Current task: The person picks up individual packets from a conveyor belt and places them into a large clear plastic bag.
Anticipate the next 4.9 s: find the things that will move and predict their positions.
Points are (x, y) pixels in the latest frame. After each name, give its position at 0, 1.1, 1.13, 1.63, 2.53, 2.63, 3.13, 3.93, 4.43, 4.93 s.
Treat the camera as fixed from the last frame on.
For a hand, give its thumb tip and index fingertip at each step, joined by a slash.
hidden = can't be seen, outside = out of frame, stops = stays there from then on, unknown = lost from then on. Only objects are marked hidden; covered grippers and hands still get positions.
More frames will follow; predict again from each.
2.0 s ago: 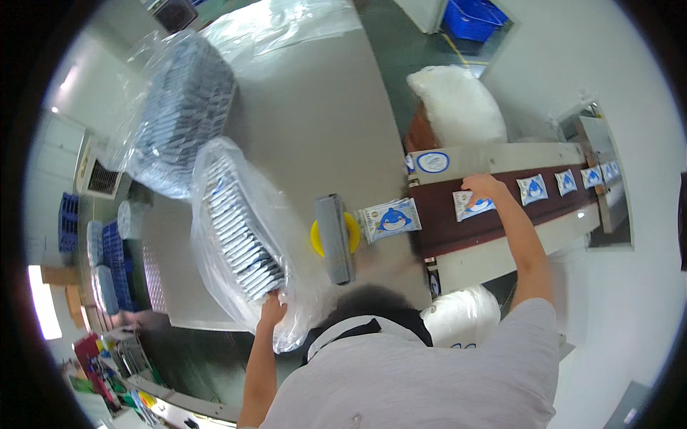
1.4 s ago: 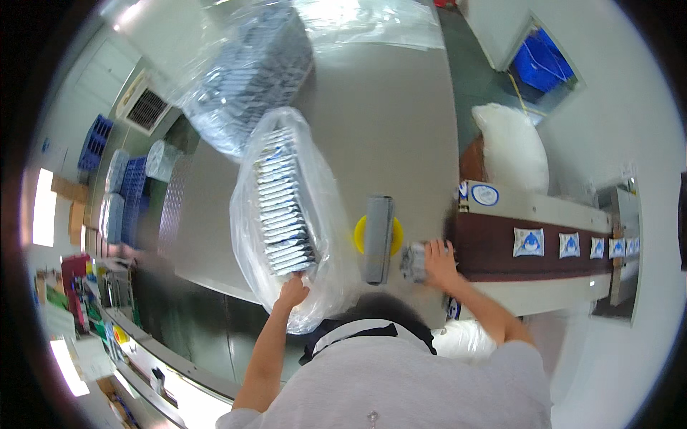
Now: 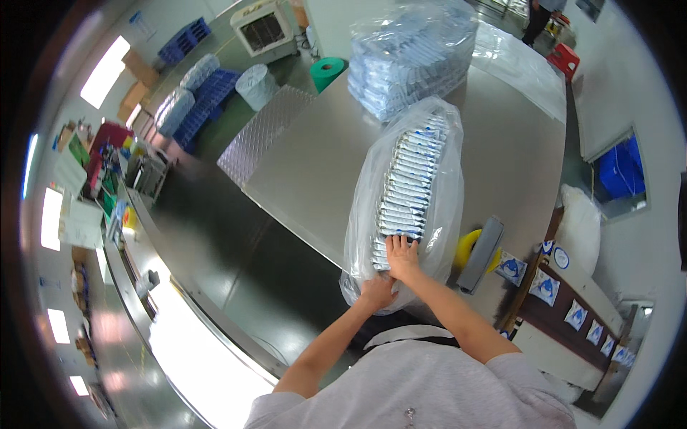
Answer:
large clear plastic bag: (406, 204) (419, 201) (420, 202) (417, 202) (417, 202) (417, 202) (417, 202) (415, 208) (411, 206) (416, 201)
bunch of blue and white packets: (510, 267) (510, 267) (510, 267) (510, 267) (500, 277) (491, 288) (493, 326) (416, 266) stops
left hand: (395, 294)/(392, 277) (397, 265)/(403, 260) (399, 264)/(403, 259) (414, 270)/(416, 259) (404, 294)/(411, 282) (398, 294)/(405, 281) (385, 293)/(388, 274) (365, 261)/(345, 247) (358, 257)/(338, 240) (412, 256)/(417, 235)
right hand: (389, 270)/(389, 240) (455, 269)/(458, 269) (458, 268)/(461, 269) (468, 310)/(471, 306) (499, 290)/(507, 260) (493, 302)/(505, 276) (492, 337)/(500, 310) (415, 283)/(419, 251) (415, 283)/(417, 253) (409, 281)/(421, 256)

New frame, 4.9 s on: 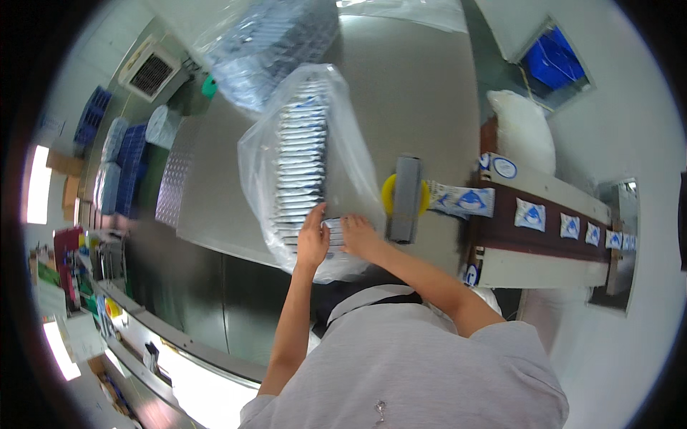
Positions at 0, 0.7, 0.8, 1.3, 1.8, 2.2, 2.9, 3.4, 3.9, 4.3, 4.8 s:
bunch of blue and white packets: (336, 234) (351, 235) (350, 237) (354, 237) (361, 237) (362, 235) (359, 240) (355, 230) stops
bunch of blue and white packets: hidden (533, 215) (528, 217) (446, 215) (452, 258) (346, 188) (343, 208) (351, 202) stops
bunch of blue and white packets: hidden hidden hidden hidden hidden hidden hidden hidden hidden (552, 220) (481, 197)
left hand: (326, 227)/(323, 206) (353, 231)/(346, 219) (352, 232)/(344, 219) (357, 232)/(349, 219) (361, 235)/(352, 218) (362, 245)/(358, 226) (357, 250)/(352, 232) (361, 241)/(356, 216) (358, 239)/(354, 214) unknown
right hand: (343, 246)/(342, 219) (538, 215)/(536, 202) (530, 216)/(530, 204) (447, 225)/(448, 195) (454, 269)/(448, 239) (355, 204)/(347, 170) (349, 198)/(347, 178) (434, 265)/(437, 264) (445, 248)/(446, 247) (549, 205)/(549, 200) (478, 201)/(475, 186)

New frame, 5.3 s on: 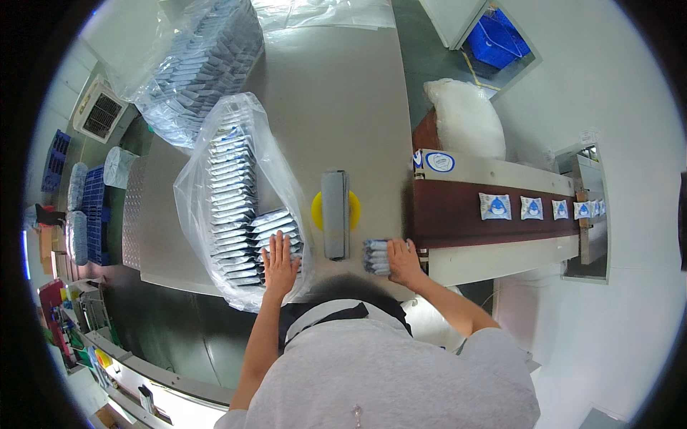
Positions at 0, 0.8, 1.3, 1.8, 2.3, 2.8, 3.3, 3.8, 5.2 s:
bunch of blue and white packets: (379, 257) (276, 175) (275, 196) stops
bunch of blue and white packets: hidden hidden hidden hidden hidden hidden (469, 209) (380, 229) (271, 167)
right hand: (391, 269)/(392, 243) (284, 191)/(283, 159) (271, 213)/(273, 179) (359, 242)/(362, 237) (377, 275)/(388, 273) (402, 236)/(401, 235) (464, 211)/(465, 198) (390, 242)/(392, 210) (267, 181)/(271, 148)

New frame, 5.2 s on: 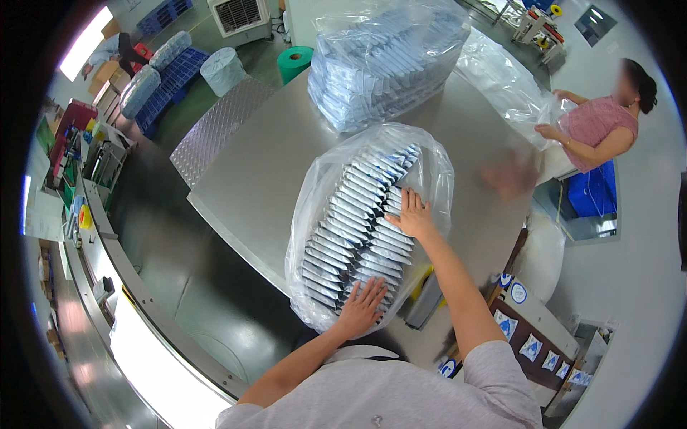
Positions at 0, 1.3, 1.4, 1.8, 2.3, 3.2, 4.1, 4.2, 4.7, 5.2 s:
large clear plastic bag: (368, 227) (368, 227) (368, 227) (368, 227) (368, 227) (368, 227) (366, 221) (394, 215) stops
bunch of blue and white packets: hidden hidden hidden (516, 336) (461, 302) (457, 234) (415, 186) (423, 189) (421, 187) (419, 183)
left hand: (381, 314)/(385, 288) (365, 297)/(375, 276) (363, 296)/(373, 275) (358, 295)/(371, 277) (364, 299)/(374, 278) (412, 169)/(423, 155) (459, 161)/(464, 162) (484, 148)/(494, 152) (468, 143)/(503, 135) (359, 284)/(373, 262)
right hand: (387, 216)/(407, 189) (413, 343)/(415, 342) (432, 337)/(432, 335) (518, 339)/(523, 327) (456, 305)/(457, 278) (446, 248)/(454, 235) (393, 192)/(410, 170) (396, 195)/(418, 172) (383, 199)/(405, 178) (398, 345)/(401, 341)

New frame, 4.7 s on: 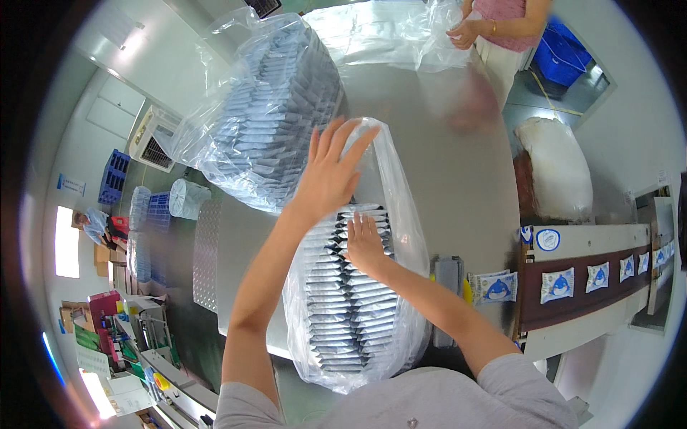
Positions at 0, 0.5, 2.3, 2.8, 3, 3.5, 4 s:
bunch of blue and white packets: (495, 287) (495, 287) (458, 322) (380, 192) (372, 190) (355, 192) (342, 200)
left hand: (352, 169)/(374, 131) (376, 334)/(373, 312) (320, 254)/(307, 234) (391, 152)/(398, 118) (384, 146)/(388, 137) (356, 133)/(366, 128) (302, 182)/(287, 136)
right hand: (347, 253)/(352, 221) (448, 362)/(451, 355) (468, 343)/(459, 312) (383, 195)/(379, 169) (371, 188)/(362, 171) (351, 207)/(344, 175) (318, 235)/(332, 200)

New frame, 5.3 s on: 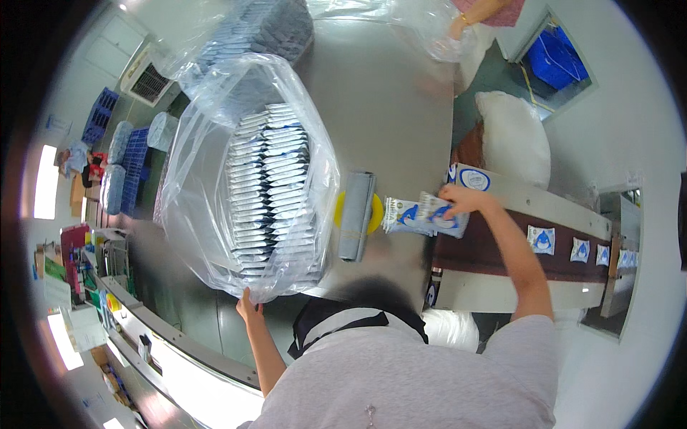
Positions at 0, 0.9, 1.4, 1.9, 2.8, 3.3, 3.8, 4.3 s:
large clear plastic bag: (252, 182) (256, 197) (218, 222) (240, 213) (240, 205) (247, 198) (238, 207) (238, 207)
bunch of blue and white packets: (441, 214) (306, 265) (242, 295) (237, 285) (247, 295) (248, 287) stops
bunch of blue and white packets: hidden hidden (415, 222) (415, 222) (415, 222) (415, 222) (424, 227) (418, 260)
left hand: (246, 284)/(247, 287) (245, 295)/(246, 302) (208, 325)/(215, 315) (239, 290)/(251, 283) (236, 292)/(246, 285) (243, 301)/(250, 295) (393, 278)/(395, 275) (412, 259)/(417, 254)
right hand: (449, 221)/(445, 203) (328, 293)/(318, 255) (263, 286)/(249, 261) (261, 288)/(251, 262) (344, 282)/(338, 266) (544, 247)/(542, 229) (435, 227)/(429, 204) (421, 274)/(423, 241)

